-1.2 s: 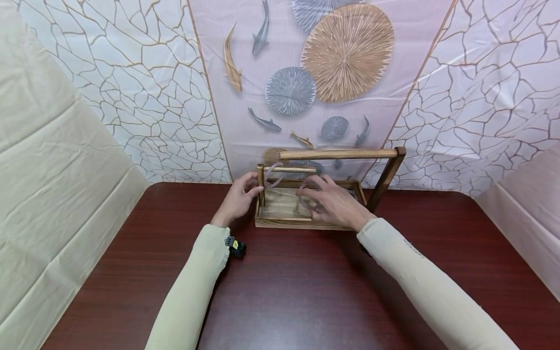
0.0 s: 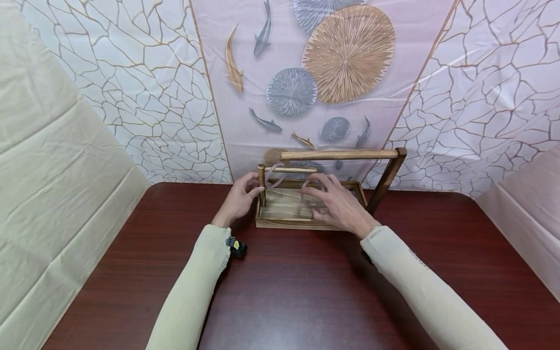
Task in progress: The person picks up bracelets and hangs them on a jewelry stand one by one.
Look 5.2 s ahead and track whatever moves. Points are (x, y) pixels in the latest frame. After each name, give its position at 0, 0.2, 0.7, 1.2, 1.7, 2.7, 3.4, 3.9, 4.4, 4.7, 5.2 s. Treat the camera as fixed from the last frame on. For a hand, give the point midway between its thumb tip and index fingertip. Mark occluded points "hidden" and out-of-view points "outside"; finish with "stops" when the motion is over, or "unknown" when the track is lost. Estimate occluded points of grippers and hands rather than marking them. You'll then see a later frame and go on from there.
pale pink translucent bangle: (312, 193) (312, 193) (317, 191) (319, 189) (319, 185) (315, 180) (309, 179) (306, 179) (303, 177) (300, 176) (298, 176)
right hand: (311, 199) (311, 199) (315, 197) (316, 196) (317, 191) (315, 185) (309, 184) (306, 183) (302, 183) (300, 183) (297, 183)

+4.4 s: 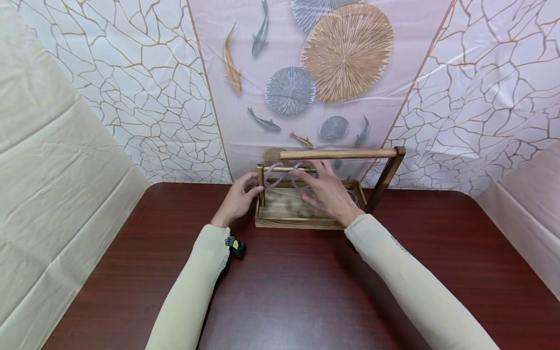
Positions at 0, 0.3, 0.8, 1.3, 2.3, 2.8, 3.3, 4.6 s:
pale pink translucent bangle: (302, 177) (299, 176) (297, 176) (294, 176) stops
right hand: (301, 182) (299, 183) (296, 182) (293, 183) (293, 181) (299, 178) (306, 179) (320, 183)

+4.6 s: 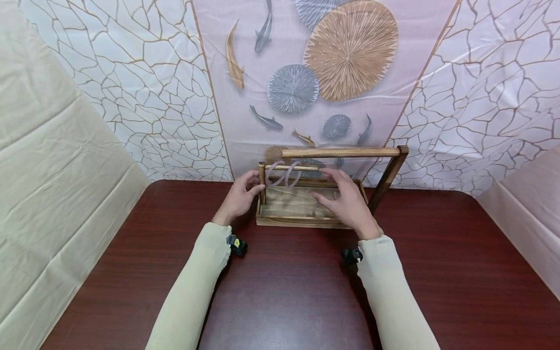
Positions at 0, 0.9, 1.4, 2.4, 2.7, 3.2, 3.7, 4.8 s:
left hand: (270, 181) (271, 181) (270, 182) (269, 181) (267, 182) (261, 188) (263, 195) (294, 208)
right hand: (322, 181) (335, 191) (344, 194) (369, 205) (379, 205) (387, 199) (381, 192) (381, 193)

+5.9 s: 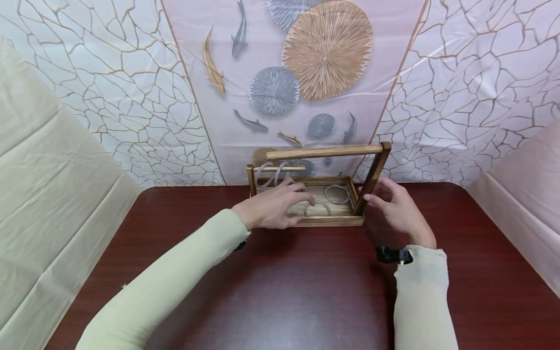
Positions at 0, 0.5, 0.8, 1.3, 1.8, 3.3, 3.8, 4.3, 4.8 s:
left hand: (312, 212) (320, 208) (324, 208) (323, 203) (330, 202) (325, 210) stops

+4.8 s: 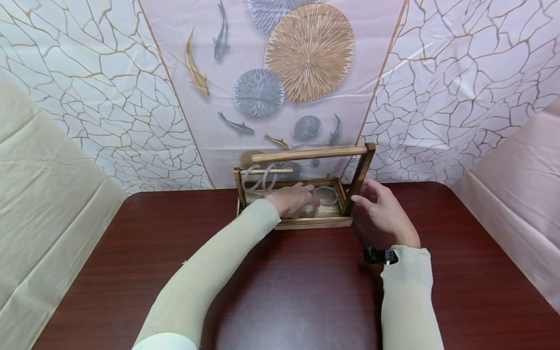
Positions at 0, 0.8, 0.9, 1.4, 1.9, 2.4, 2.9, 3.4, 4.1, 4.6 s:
pale pink translucent bangle: (304, 208) (305, 206) (305, 205) (305, 203) (305, 203) (304, 203) (302, 202) (298, 201) (292, 200) (285, 198)
left hand: (313, 212) (314, 209) (314, 208) (314, 206) (314, 206) (313, 207) (310, 204) (307, 203) (300, 201) (293, 199)

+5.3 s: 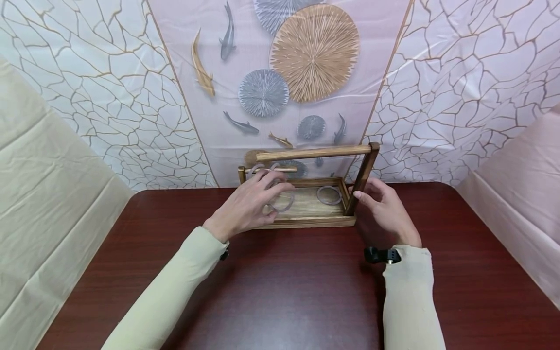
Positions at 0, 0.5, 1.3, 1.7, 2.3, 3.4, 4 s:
pale pink translucent bangle: (281, 197) (275, 196) (266, 193) (262, 190) (255, 180) (259, 172) (265, 169)
left hand: (289, 199) (283, 197) (274, 192) (270, 189) (266, 182) (269, 171) (277, 169)

